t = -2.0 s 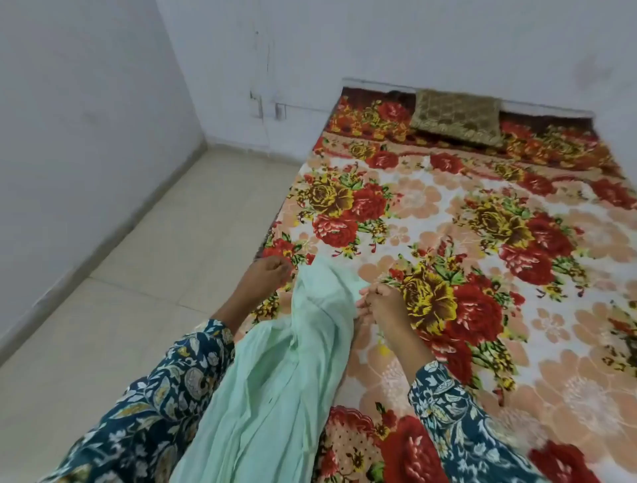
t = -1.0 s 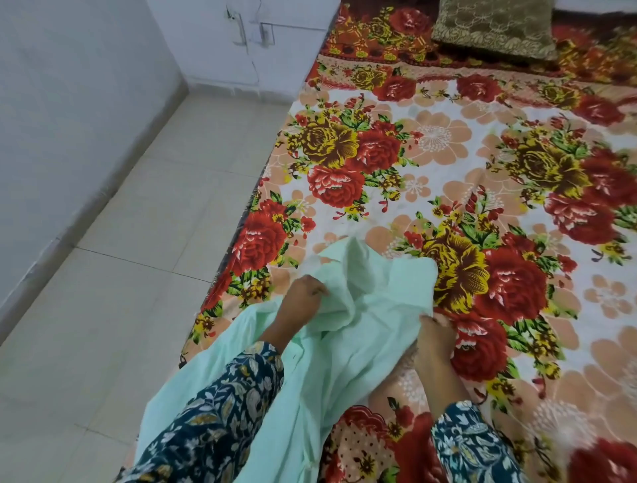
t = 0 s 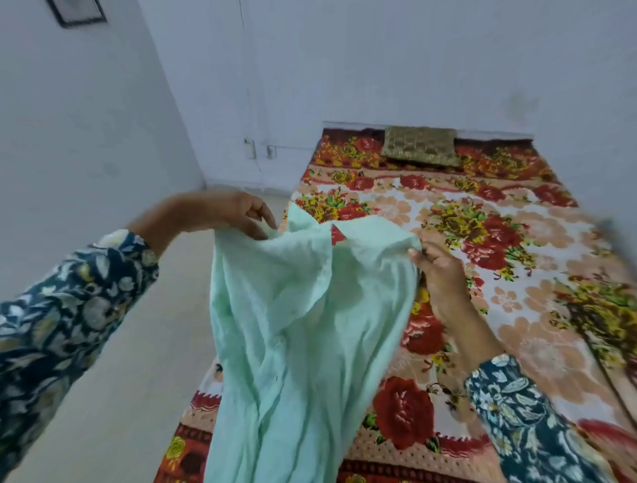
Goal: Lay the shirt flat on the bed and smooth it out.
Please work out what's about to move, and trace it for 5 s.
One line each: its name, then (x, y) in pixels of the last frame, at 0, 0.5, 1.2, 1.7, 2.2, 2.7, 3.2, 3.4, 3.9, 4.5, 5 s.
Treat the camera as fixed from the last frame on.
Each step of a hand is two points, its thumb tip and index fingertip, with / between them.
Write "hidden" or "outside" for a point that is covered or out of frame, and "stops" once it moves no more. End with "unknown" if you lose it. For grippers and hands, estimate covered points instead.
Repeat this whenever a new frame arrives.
mint green button-up shirt: (304, 334) (542, 445) hidden hidden outside (456, 412) (453, 387) (456, 361) (455, 359) (447, 373) (443, 420)
left hand: (267, 238)/(275, 230) (301, 38)/(338, 43) unknown
right hand: (407, 250)/(402, 246) outside unknown

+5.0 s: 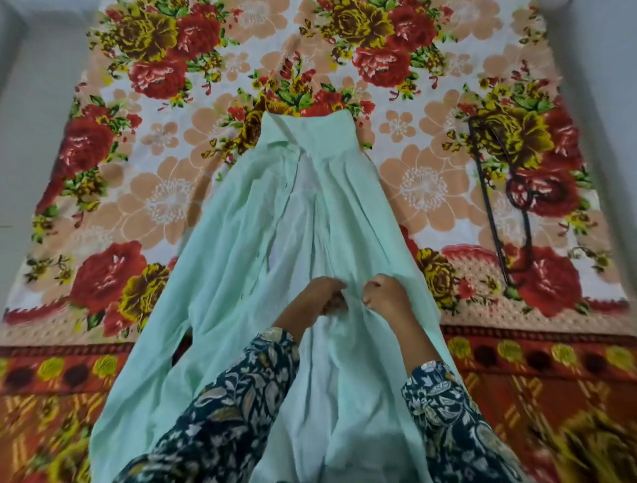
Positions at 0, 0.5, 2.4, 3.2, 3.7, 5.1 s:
mint green button-up shirt: (289, 284) (300, 326) (319, 357) (308, 369) (291, 375) (301, 360)
left hand: (347, 287)/(347, 292) (364, 385)/(356, 376) (280, 459)/(276, 444) (196, 482)/(168, 478) (188, 432)/(200, 408) outside/(167, 478)
right hand: (369, 287)/(368, 297) (400, 387)/(399, 385) (421, 464)/(431, 442) (399, 470)/(401, 466) (226, 423)/(226, 424) (206, 448)/(207, 440)

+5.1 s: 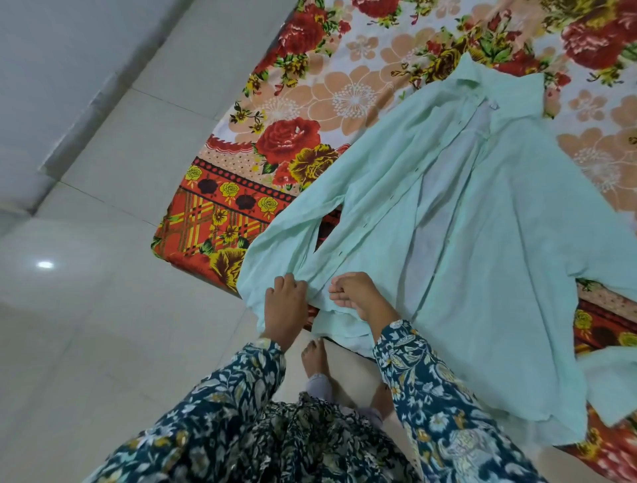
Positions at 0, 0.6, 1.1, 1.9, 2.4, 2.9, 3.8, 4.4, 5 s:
mint green button-up shirt: (448, 249) (454, 234) (463, 238) (469, 239) (479, 257) (444, 232) (442, 236) (446, 232) (448, 183)
left hand: (295, 304)/(295, 297) (283, 272)/(255, 251) (283, 236)/(281, 242) (395, 346)/(368, 314) (282, 244)/(294, 219) (248, 274)/(245, 267) (300, 291)/(304, 269) (391, 226)/(392, 231) (415, 78)/(414, 87)
right hand: (341, 284)/(334, 284) (377, 253)/(384, 250) (438, 268)/(428, 261) (549, 318)/(510, 273) (500, 366)/(480, 340) (414, 363)/(415, 362) (417, 324)/(416, 336) (452, 289)/(447, 288) (507, 120)/(503, 112)

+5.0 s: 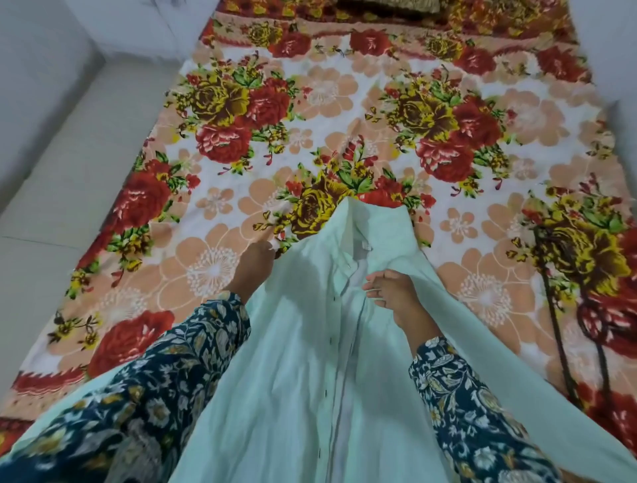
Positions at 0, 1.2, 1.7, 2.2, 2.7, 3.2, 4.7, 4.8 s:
mint green button-up shirt: (333, 368) (309, 337) (344, 340) (367, 355) (373, 346) (381, 345) (422, 349) (437, 351)
black plastic hanger: (579, 319) (579, 319) (579, 319) (579, 319) (579, 319) (579, 319) (579, 319) (572, 306)
left hand: (268, 250)/(273, 253) (246, 242)/(239, 239) (312, 233)/(312, 227) (399, 244)/(409, 239) (401, 225)/(403, 226) (396, 231)/(400, 234) (493, 262)/(503, 264) (513, 265)/(523, 268)
right hand: (376, 282)/(368, 280) (339, 215)/(339, 215) (404, 239)/(397, 240) (450, 310)/(450, 314) (465, 296)/(458, 297) (492, 286)/(491, 288) (570, 309)/(561, 302) (595, 328)/(602, 327)

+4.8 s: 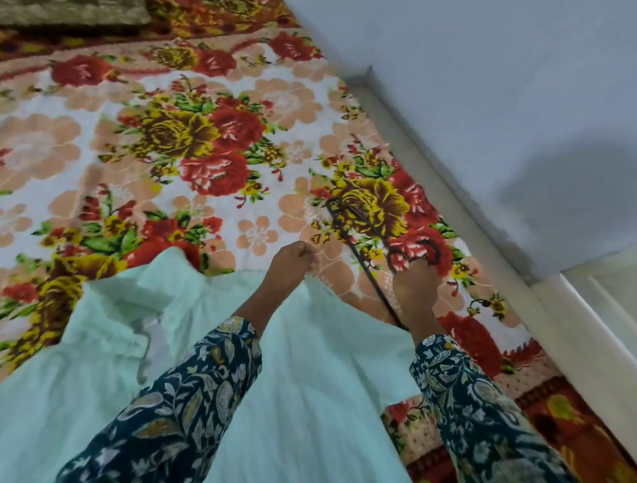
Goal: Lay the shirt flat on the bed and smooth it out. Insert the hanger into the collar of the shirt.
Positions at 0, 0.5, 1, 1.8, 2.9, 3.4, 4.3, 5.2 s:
mint green button-up shirt: (274, 398) (230, 398) (192, 442) (161, 449) (178, 427) (168, 418) (157, 414) (163, 431)
black plastic hanger: (388, 259) (381, 241) (255, 286) (170, 327) (134, 319) (142, 329) (146, 319) (143, 304)
left hand: (310, 257)/(319, 256) (206, 288)/(205, 273) (101, 328)/(104, 321) (137, 296)/(146, 282) (93, 306)/(107, 301) (117, 298)/(129, 289) (44, 290)/(56, 295) (44, 356)/(28, 350)
right hand: (406, 274)/(412, 269) (404, 255)/(408, 246) (290, 284)/(281, 286) (177, 283)/(165, 275) (253, 266)/(257, 275) (149, 297)/(149, 310) (160, 271)/(166, 262) (169, 287)/(162, 281)

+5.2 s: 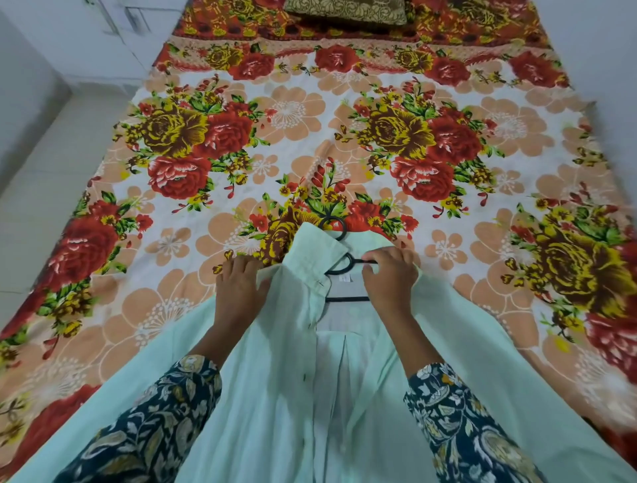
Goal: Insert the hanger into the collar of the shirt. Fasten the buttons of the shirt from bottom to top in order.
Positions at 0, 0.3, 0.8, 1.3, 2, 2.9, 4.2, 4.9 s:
mint green button-up shirt: (328, 383) (326, 468) outside (329, 407) outside outside outside outside
left hand: (267, 279)/(257, 269) (291, 353)/(298, 352) (315, 375)/(320, 364) (306, 299)/(311, 294) outside outside outside outside
right hand: (369, 268)/(363, 260) (391, 376)/(385, 374) (393, 364)/(389, 336) (348, 281)/(345, 269) outside outside outside outside

